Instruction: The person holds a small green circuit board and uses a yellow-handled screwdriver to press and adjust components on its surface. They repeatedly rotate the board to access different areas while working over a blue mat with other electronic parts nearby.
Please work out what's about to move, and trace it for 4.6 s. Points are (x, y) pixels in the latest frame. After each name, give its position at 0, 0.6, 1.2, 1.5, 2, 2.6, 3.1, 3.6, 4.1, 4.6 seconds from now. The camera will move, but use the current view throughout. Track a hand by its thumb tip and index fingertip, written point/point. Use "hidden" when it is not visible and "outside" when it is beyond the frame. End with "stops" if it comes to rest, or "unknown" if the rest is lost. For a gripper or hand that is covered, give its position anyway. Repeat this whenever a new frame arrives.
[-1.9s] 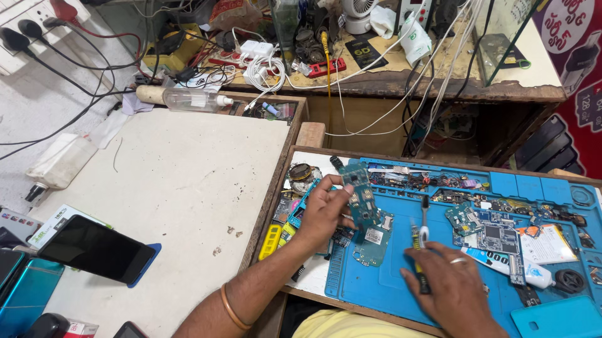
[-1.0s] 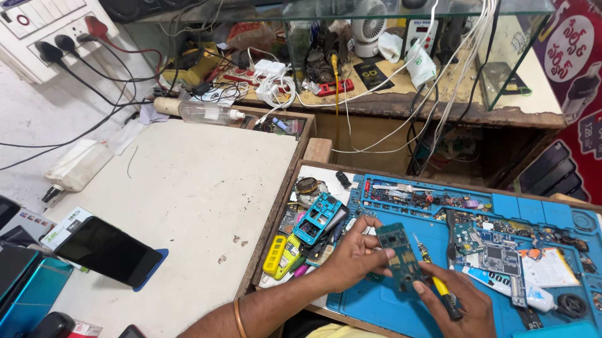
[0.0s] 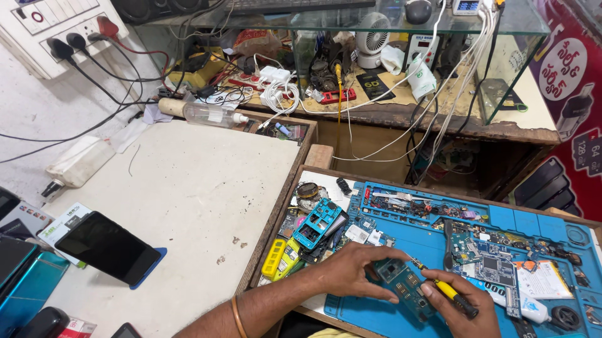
green circuit board with SIM slots: (407, 286) (405, 264) (395, 248) (394, 242) (393, 253) (392, 249) (401, 258) (402, 262) (404, 266) (403, 270)
yellow-handled screwdriver: (445, 288) (463, 278) (477, 285) (467, 301) (437, 303) (445, 306) (444, 305) (446, 306) (469, 298) (456, 290)
left hand: (394, 302)/(410, 259) (395, 286)/(397, 244) (393, 270)/(388, 235) (391, 264)/(385, 229) (392, 275)/(386, 237) (391, 271)/(385, 235) (395, 281)/(394, 241) (397, 284)/(396, 246) (396, 286)/(401, 251) (395, 289)/(403, 256)
right hand: (428, 290)/(425, 276) (451, 276)/(448, 262) (479, 276)/(465, 268) (462, 298)/(457, 276) (434, 303)/(426, 281) (441, 301)/(432, 284) (434, 304)/(431, 280) (438, 305)/(433, 280) (448, 291)/(454, 273) (423, 304)/(445, 268)

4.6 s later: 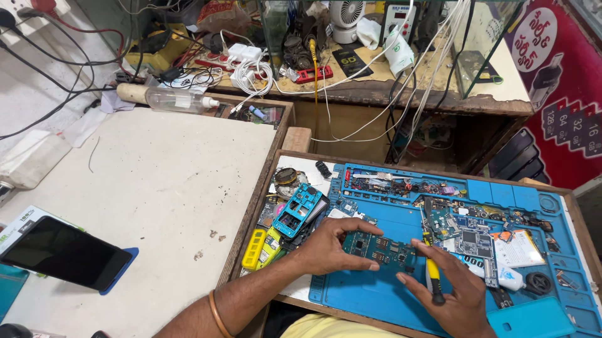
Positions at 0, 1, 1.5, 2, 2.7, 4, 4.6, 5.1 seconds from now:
green circuit board with SIM slots: (381, 251) (381, 241) (377, 236) (382, 244) (388, 272) (391, 272) (386, 262) (385, 261)
yellow-handled screwdriver: (432, 265) (435, 278) (462, 266) (448, 262) (437, 272) (431, 263) (421, 266) (419, 268)
left hand: (373, 270)/(380, 236) (377, 261)/(378, 230) (374, 255)/(372, 226) (376, 262)/(378, 230) (380, 288)/(392, 260) (384, 286)/(396, 264) (385, 283)/(390, 247) (383, 281)/(385, 248)
right hand: (401, 281)/(420, 245) (425, 277)/(421, 258) (450, 262)/(447, 246) (430, 264)/(434, 243) (416, 274)/(417, 257) (412, 272)/(412, 258) (406, 271)/(407, 251) (405, 272)/(406, 255)

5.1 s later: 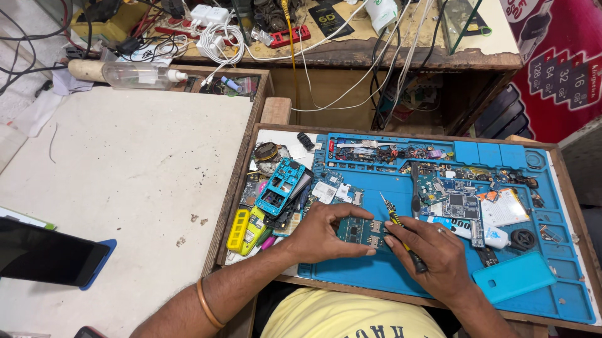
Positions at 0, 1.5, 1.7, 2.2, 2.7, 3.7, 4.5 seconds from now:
green circuit board with SIM slots: (369, 233) (364, 210) (364, 210) (369, 218) (373, 235) (375, 223) (375, 221)
yellow-handled screwdriver: (404, 238) (474, 222) (473, 222) (428, 225) (419, 237) (411, 240) (413, 238)
left hand: (367, 254)/(369, 220) (363, 231)/(359, 200) (362, 231)/(359, 200) (367, 238)/(367, 210) (370, 253)/(380, 226) (363, 223)/(366, 197) (366, 223)/(365, 196)
right hand: (389, 243)/(389, 226) (483, 211)/(475, 218) (482, 212)/(472, 218) (412, 230)/(408, 211) (402, 237)/(403, 225) (393, 242)/(387, 237) (395, 240)/(389, 234)

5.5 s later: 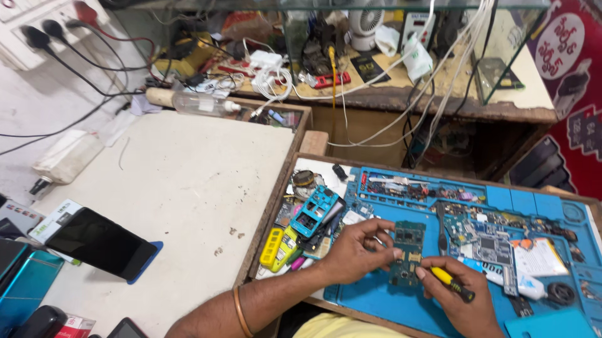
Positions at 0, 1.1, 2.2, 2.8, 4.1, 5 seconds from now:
green circuit board with SIM slots: (407, 254) (371, 205) (444, 222) (444, 225) (440, 226) (438, 226)
yellow-handled screwdriver: (441, 275) (459, 264) (471, 260) stops
green circuit board with white label: hidden (372, 249) (375, 247) (380, 247) (391, 234) (391, 234)
blue circuit board with silver shields: (355, 216) hidden hidden hidden (366, 213) (357, 219)
blue phone housing: (314, 210) (314, 210) (314, 210) (314, 210) (314, 204) (315, 194)
left hand: (396, 255)/(397, 232) (363, 206)/(349, 168) (370, 250)/(371, 222) (365, 279)/(371, 241) (356, 240)/(362, 220) (358, 242)/(337, 221)
right hand: (421, 275)/(421, 267) (444, 264)/(450, 252) (451, 253)/(451, 252) (451, 255)/(452, 254) stops

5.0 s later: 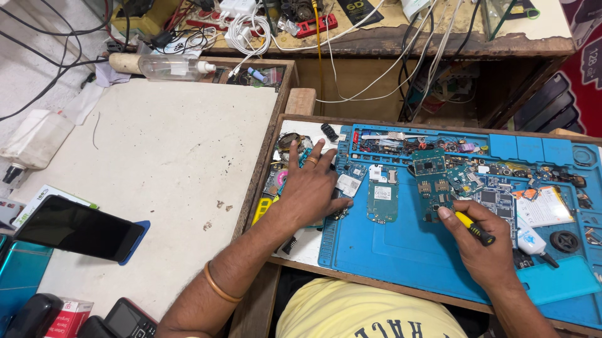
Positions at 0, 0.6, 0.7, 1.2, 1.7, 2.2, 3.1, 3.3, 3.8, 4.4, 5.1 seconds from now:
small gold circuit piece: (338, 215) (337, 219) (338, 219) (360, 228) (364, 230) stops
blue phone housing: (305, 160) (296, 168) (296, 168) (300, 168) (304, 168) (305, 172) stops
left hand: (351, 207)/(328, 186) (359, 208)/(327, 194) (358, 207)/(327, 195) (352, 224)/(336, 187) (357, 228)/(347, 188) (365, 220)/(358, 187) (367, 244)/(371, 213) (386, 254)/(400, 216) (389, 242)/(382, 208) (398, 234)/(407, 191) (363, 215)/(359, 192)

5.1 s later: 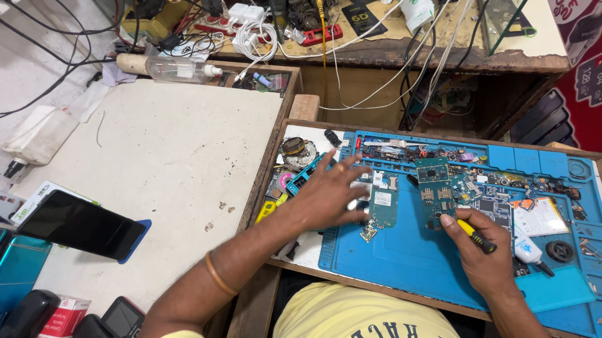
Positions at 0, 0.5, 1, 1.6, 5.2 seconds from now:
left hand: (363, 221)/(360, 199) (376, 240)/(370, 216) (363, 228)/(362, 215) (376, 253)/(382, 225) unknown

